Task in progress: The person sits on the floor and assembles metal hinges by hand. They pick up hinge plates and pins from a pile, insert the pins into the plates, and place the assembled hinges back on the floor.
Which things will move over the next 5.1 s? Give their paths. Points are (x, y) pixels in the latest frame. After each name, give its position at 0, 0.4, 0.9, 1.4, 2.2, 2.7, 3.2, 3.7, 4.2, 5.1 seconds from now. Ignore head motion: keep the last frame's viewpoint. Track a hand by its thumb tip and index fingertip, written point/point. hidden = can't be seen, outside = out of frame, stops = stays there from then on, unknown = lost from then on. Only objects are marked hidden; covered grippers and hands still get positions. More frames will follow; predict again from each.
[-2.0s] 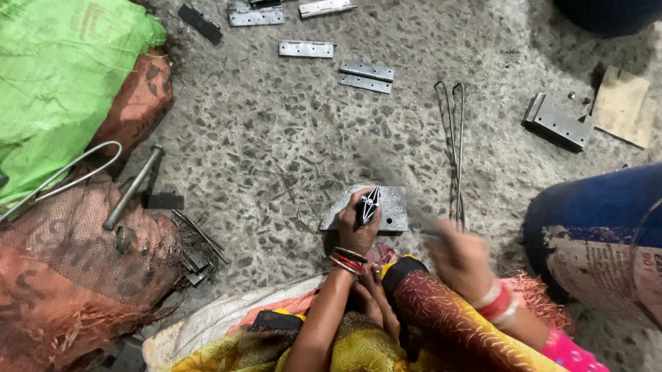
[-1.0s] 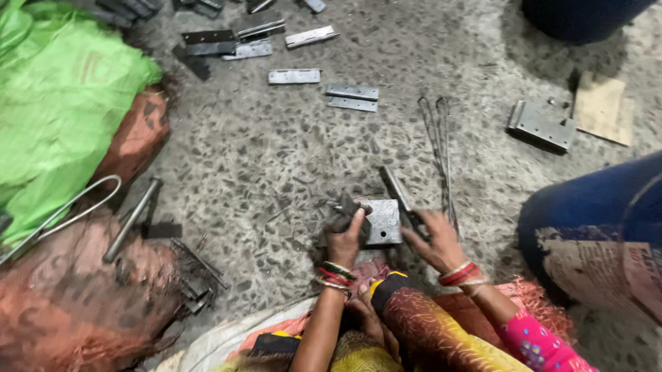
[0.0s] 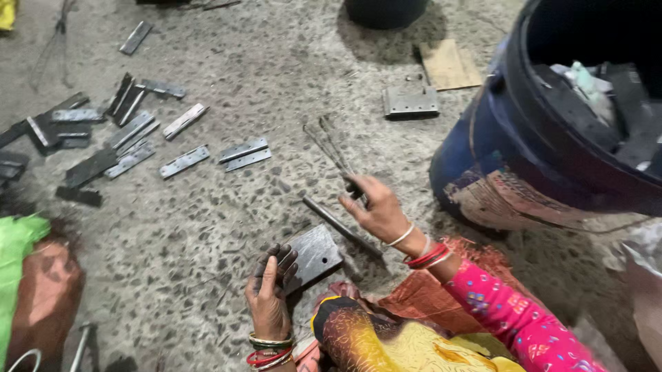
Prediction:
double wire hook: (337, 160) (348, 159) (336, 160) (280, 207) (202, 201) (110, 171) (212, 181) (258, 206) (245, 230) (186, 135)
open silver hinge: (244, 155) (244, 155) (244, 155) (255, 254) (270, 251) stops
folded silver hinge: (184, 161) (184, 161) (184, 161) (184, 161) (184, 161) (184, 161) (184, 161) (184, 161) (184, 161) (142, 141)
bright folded hinge: (185, 121) (185, 121) (185, 121) (185, 121) (185, 121) (185, 121) (185, 121) (247, 181) (245, 199) (245, 199)
dark open hinge: (91, 166) (91, 166) (91, 166) (91, 166) (91, 166) (91, 166) (148, 250) (157, 291) stops
folded silver hinge: (128, 159) (128, 159) (128, 159) (128, 159) (128, 159) (128, 159) (164, 204) (156, 203) (210, 232) (209, 238)
left hand: (271, 260)/(277, 250) (220, 296)/(223, 283) (238, 316)/(234, 308) (241, 310)/(239, 305) (237, 311)/(234, 307) (237, 315)/(234, 310) (237, 311)/(233, 306) (242, 311)/(238, 306) (247, 311)/(240, 307) (249, 311)/(243, 305)
right hand: (345, 199)/(348, 177) (367, 210)/(379, 194) (350, 193)/(349, 176) (294, 231)/(285, 209) (260, 229)/(237, 210) (157, 189)/(143, 178) (240, 199)/(223, 180) (312, 241)/(294, 215) (317, 258)/(294, 234) (232, 168)/(228, 154)

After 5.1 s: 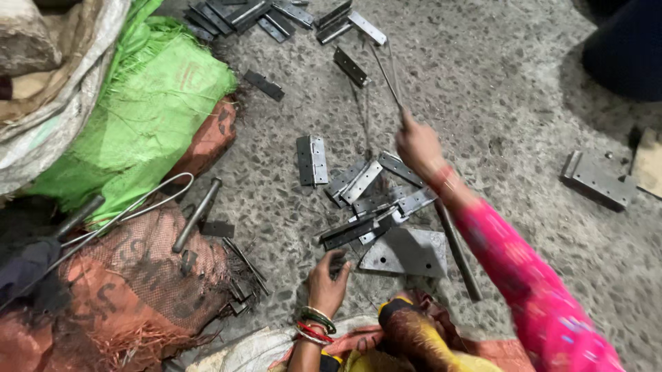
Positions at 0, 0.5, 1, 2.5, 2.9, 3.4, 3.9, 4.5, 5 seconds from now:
double wire hook: (390, 81) (362, 203) (414, 225) (465, 186) stops
large bundle of hinges: hidden hidden hidden (316, 268) (322, 270) (318, 273) (318, 268) (337, 277) (329, 279)
folded silver hinge: (351, 66) (339, 141) stops
left hand: (349, 262)/(342, 253) (350, 261)/(343, 251) (346, 259)/(339, 250) (296, 254)/(307, 246) (313, 255)/(326, 251) (315, 254)/(325, 249) (305, 251)/(317, 251) (329, 256)/(339, 254) (316, 254)/(326, 251)
right hand: (400, 131)/(401, 116) (409, 264)/(400, 229) (453, 272)/(447, 243) (347, 217)/(349, 211) (356, 212)/(361, 198) (373, 196)/(377, 191) (401, 269)/(392, 247) (367, 218)/(374, 209) (369, 208)/(368, 206)

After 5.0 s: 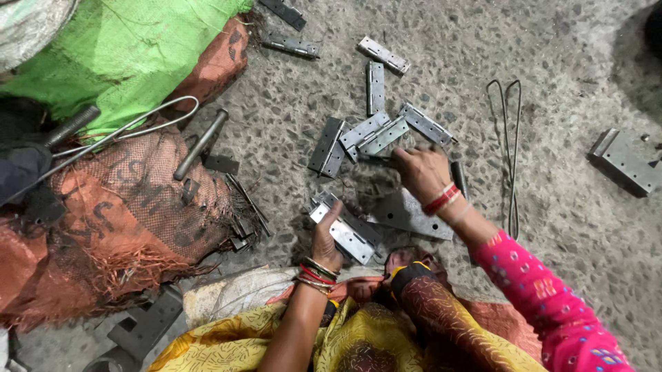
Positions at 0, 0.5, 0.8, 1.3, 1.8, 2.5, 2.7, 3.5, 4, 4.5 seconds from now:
large bundle of hinges: (343, 229) (337, 222) (336, 223) (336, 226) (332, 220) (344, 213) (342, 209) (334, 230) stops
bright folded hinge: (427, 124) (427, 124) (427, 124) (427, 124) (427, 124) (427, 124) (427, 124) (422, 136) (440, 151) (419, 186)
dark open hinge: (329, 147) (329, 147) (329, 147) (329, 147) (329, 147) (344, 153) (343, 132) hidden hidden hidden
left hand: (335, 202)/(344, 201) (338, 209)/(338, 206) (338, 210)/(334, 205) (331, 207)/(335, 205) (304, 200)/(320, 199) (328, 194)/(336, 191) (319, 188)/(334, 190) (320, 209)/(328, 208) (316, 205)/(325, 203) (321, 202)/(328, 198)
right hand: (397, 164)/(396, 162) (386, 140)/(375, 127) (381, 144)/(386, 141) (360, 146)/(348, 119) (361, 151)/(363, 140) (365, 140)/(358, 138) (355, 130)/(361, 119) (422, 130)/(429, 129) (443, 156)/(447, 147) (411, 206)/(426, 196)

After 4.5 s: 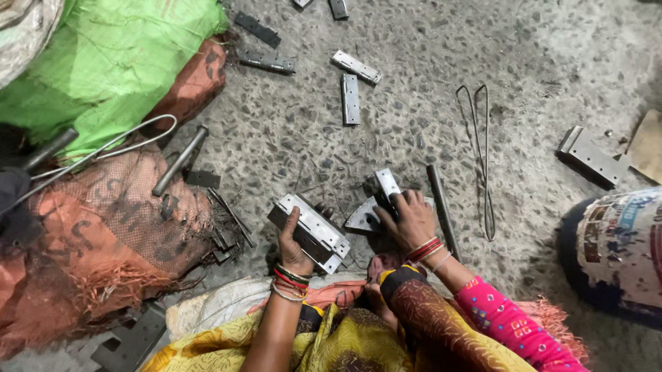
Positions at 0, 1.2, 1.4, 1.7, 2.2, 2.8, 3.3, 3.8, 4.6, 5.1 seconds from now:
thick steel rod: (443, 212) (443, 212) (461, 205) (453, 209) (608, 216) (561, 208) (454, 213) (455, 206) (448, 206) (448, 206)
large bundle of hinges: (309, 232) (339, 229) (366, 199) (406, 207) (414, 208) (412, 208) (412, 209) (403, 210) (431, 216) outside
left hand: (295, 210)/(302, 206) (339, 213)/(342, 207) (389, 201)/(384, 193) (426, 213)/(400, 185) (429, 221)/(408, 188) (426, 224)/(407, 189) (425, 221)/(407, 190) (419, 221)/(402, 192) (416, 215)/(414, 200) (407, 201)/(411, 188)
right hand: (382, 210)/(396, 199) (379, 219)/(381, 203) (443, 209)/(449, 199) (451, 240)/(465, 235) (555, 231)/(547, 227) (539, 267)/(522, 250) (468, 253)/(472, 233) (461, 231)/(471, 226) (474, 232)/(441, 214) outside

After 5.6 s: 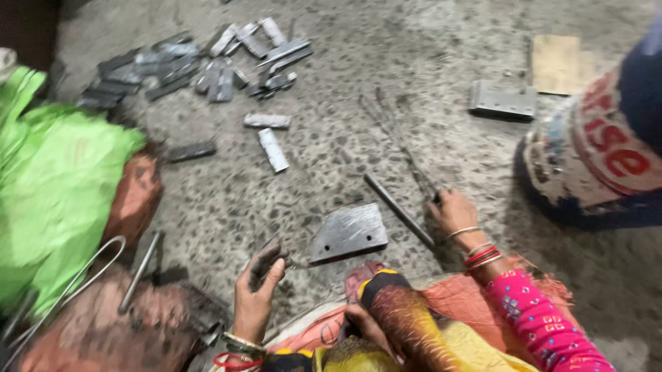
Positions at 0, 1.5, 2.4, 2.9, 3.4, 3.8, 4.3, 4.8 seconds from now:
double wire hook: (405, 153) (278, 143) (282, 149) (251, 51) (291, 100) (241, 103) (253, 68) (275, 106)
left hand: (280, 263)/(278, 249) (276, 272)/(274, 266) (277, 272)/(275, 266) (278, 269)/(276, 265) (278, 269)/(275, 263) (279, 270)/(276, 264) (280, 269)/(277, 264) (283, 268)/(282, 264)
right hand: (425, 203)/(439, 196) (314, 186)/(309, 159) (310, 171)/(294, 153) (278, 82)/(264, 60) (343, 145)/(322, 120) (266, 133)/(277, 140) (289, 106)/(284, 95) (328, 150)/(311, 131)

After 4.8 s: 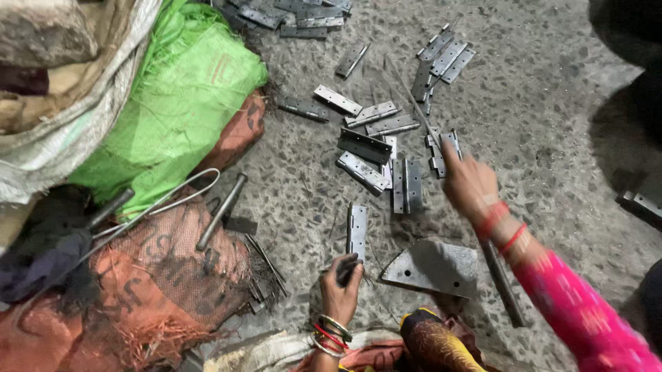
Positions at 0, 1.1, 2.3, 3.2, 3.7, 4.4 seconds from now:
double wire hook: (416, 105) (438, 60) (526, 115) (324, 125) (376, 125) (389, 113)
dark folded hinge: (303, 110) (303, 110) (303, 110) (358, 226) (358, 214) (358, 214)
right hand: (452, 174)/(444, 147) (463, 106)/(462, 98) (538, 178)/(544, 152) (367, 178)/(360, 147) (434, 185)/(420, 152) (442, 176)/(431, 145)

